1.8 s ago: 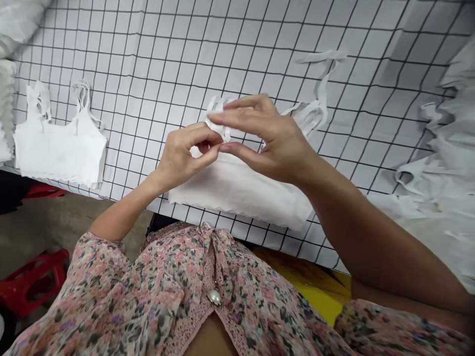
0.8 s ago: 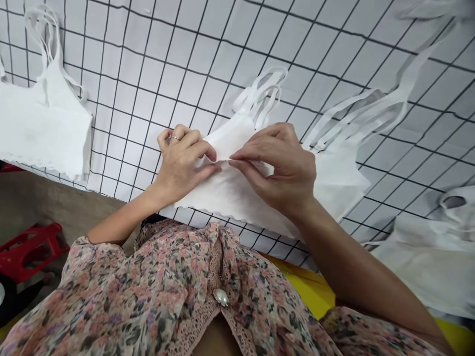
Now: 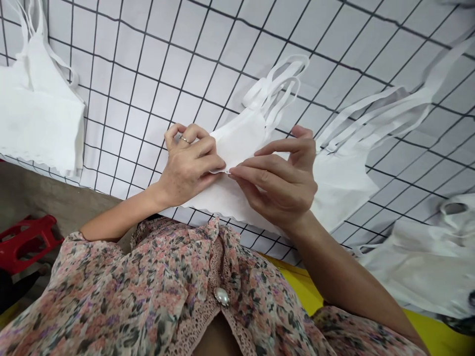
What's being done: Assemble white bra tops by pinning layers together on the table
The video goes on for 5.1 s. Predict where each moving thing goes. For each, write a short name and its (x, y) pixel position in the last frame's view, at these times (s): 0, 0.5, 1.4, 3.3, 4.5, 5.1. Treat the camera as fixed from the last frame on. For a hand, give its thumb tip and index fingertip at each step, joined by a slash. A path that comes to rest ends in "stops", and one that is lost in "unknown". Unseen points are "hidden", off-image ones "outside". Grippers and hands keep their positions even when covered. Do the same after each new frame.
white bra top: (249, 193) (250, 194) (274, 182) (254, 171) (317, 209) (308, 199)
left hand: (235, 166)/(216, 170) (233, 166)/(214, 169) (231, 162)/(216, 159) outside outside outside
right hand: (232, 172)/(226, 177) (233, 170)/(231, 177) (242, 141)/(245, 128) unknown

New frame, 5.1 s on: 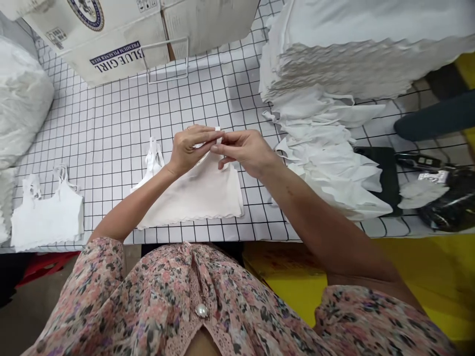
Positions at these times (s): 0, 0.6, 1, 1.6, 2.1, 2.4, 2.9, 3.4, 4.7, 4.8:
white bra top: (193, 192) (191, 195) (191, 201) (194, 197) (198, 198) (198, 201) (199, 189) (201, 187) stops
left hand: (217, 139)/(225, 138) (210, 145)/(220, 132) (220, 181)/(221, 179) (216, 171)/(211, 177) (200, 187)/(195, 182) (198, 186)/(198, 188) (199, 188)/(202, 195) stops
right hand: (205, 151)/(211, 151) (210, 196)/(221, 201) (219, 166)/(219, 172) (208, 175)/(209, 179) (207, 169)/(209, 173) (199, 180)/(200, 183) (206, 195)/(204, 200) stops

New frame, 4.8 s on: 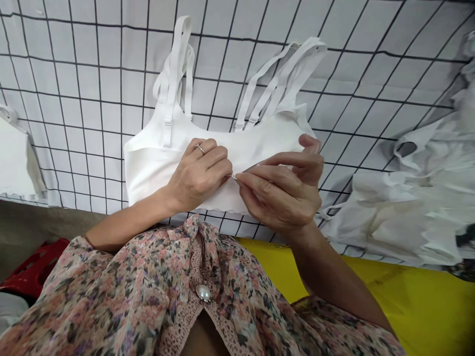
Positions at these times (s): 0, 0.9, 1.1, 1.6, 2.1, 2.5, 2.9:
white bra top: (230, 156) (225, 176) (224, 174) (220, 172) (222, 167) (219, 176) (200, 181)
left hand: (223, 161)/(222, 175) (228, 160)/(218, 157) (229, 155)/(220, 156) (229, 149)/(218, 149) (200, 181)/(200, 146) (206, 184)/(195, 148) (171, 179)/(156, 142)
right hand: (239, 177)/(234, 184) (304, 39)/(287, 69) (285, 54)/(297, 33) (269, 141)/(279, 147) (207, 187)/(241, 148) (220, 175)/(267, 137) (235, 188)/(303, 161)

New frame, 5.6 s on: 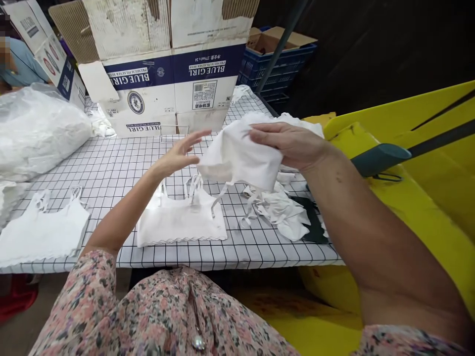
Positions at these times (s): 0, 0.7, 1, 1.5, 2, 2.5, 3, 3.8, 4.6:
white bra top: (241, 156) (221, 167) (207, 144) (182, 120) (183, 124) (188, 180) (191, 214) (191, 220) (193, 222)
left hand: (204, 160)/(216, 139) (209, 152)/(200, 156) (157, 113)/(147, 123) (142, 109)/(128, 111) (141, 120)/(133, 117) (143, 189)/(151, 186) (144, 230)/(154, 226) (170, 233)/(162, 212) (171, 220)/(168, 202)
right hand: (235, 136)/(236, 142) (221, 159)/(224, 152) unknown

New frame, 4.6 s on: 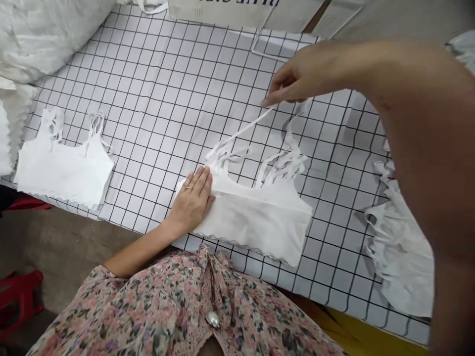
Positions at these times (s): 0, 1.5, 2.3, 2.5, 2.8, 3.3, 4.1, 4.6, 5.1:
white bra top: (245, 213) (249, 216) (251, 229) (250, 225) (250, 226) (247, 217) (243, 207) (243, 207) (246, 212)
left hand: (211, 196)/(216, 171) (210, 187)/(217, 171) (237, 176)/(238, 185) (237, 199)/(230, 196) (239, 201)/(224, 199) (218, 195)/(213, 188) (222, 198)/(221, 204) (220, 200)/(224, 206) (218, 196)/(223, 201)
right hand: (250, 87)/(279, 103) (269, 120)/(279, 127) (222, 189)/(233, 194) (229, 183)/(239, 189) (225, 195)/(219, 187) (233, 187)/(232, 190) (231, 204)/(228, 209) (230, 205)/(228, 210) (229, 194)/(234, 206)

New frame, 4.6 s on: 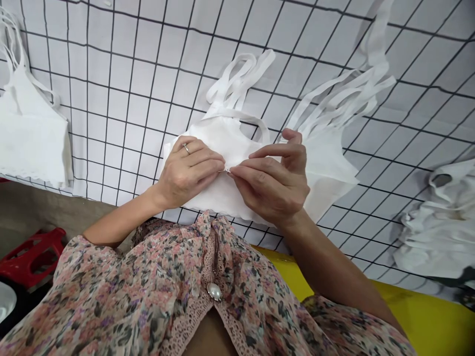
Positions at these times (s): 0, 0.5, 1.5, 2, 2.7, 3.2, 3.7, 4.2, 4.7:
white bra top: (249, 173) (252, 181) (255, 186) (250, 180) (243, 178) (256, 180) (225, 168) (253, 182) (253, 197)
left hand: (217, 165)/(222, 172) (215, 160)/(221, 167) (222, 159)/(217, 161) (209, 153)/(195, 151) (186, 187)/(205, 161) (205, 177)/(222, 172) (314, 14)/(330, 19) (376, 44)/(347, 123) (370, 147)/(360, 156)
right hand: (231, 170)/(227, 177) (230, 157)/(235, 173) (226, 148)/(233, 150) (224, 48)/(222, 47) (256, 206)/(310, 172) (396, 130)/(363, 125) outside (394, 80)/(373, 88) (364, 188)/(343, 180)

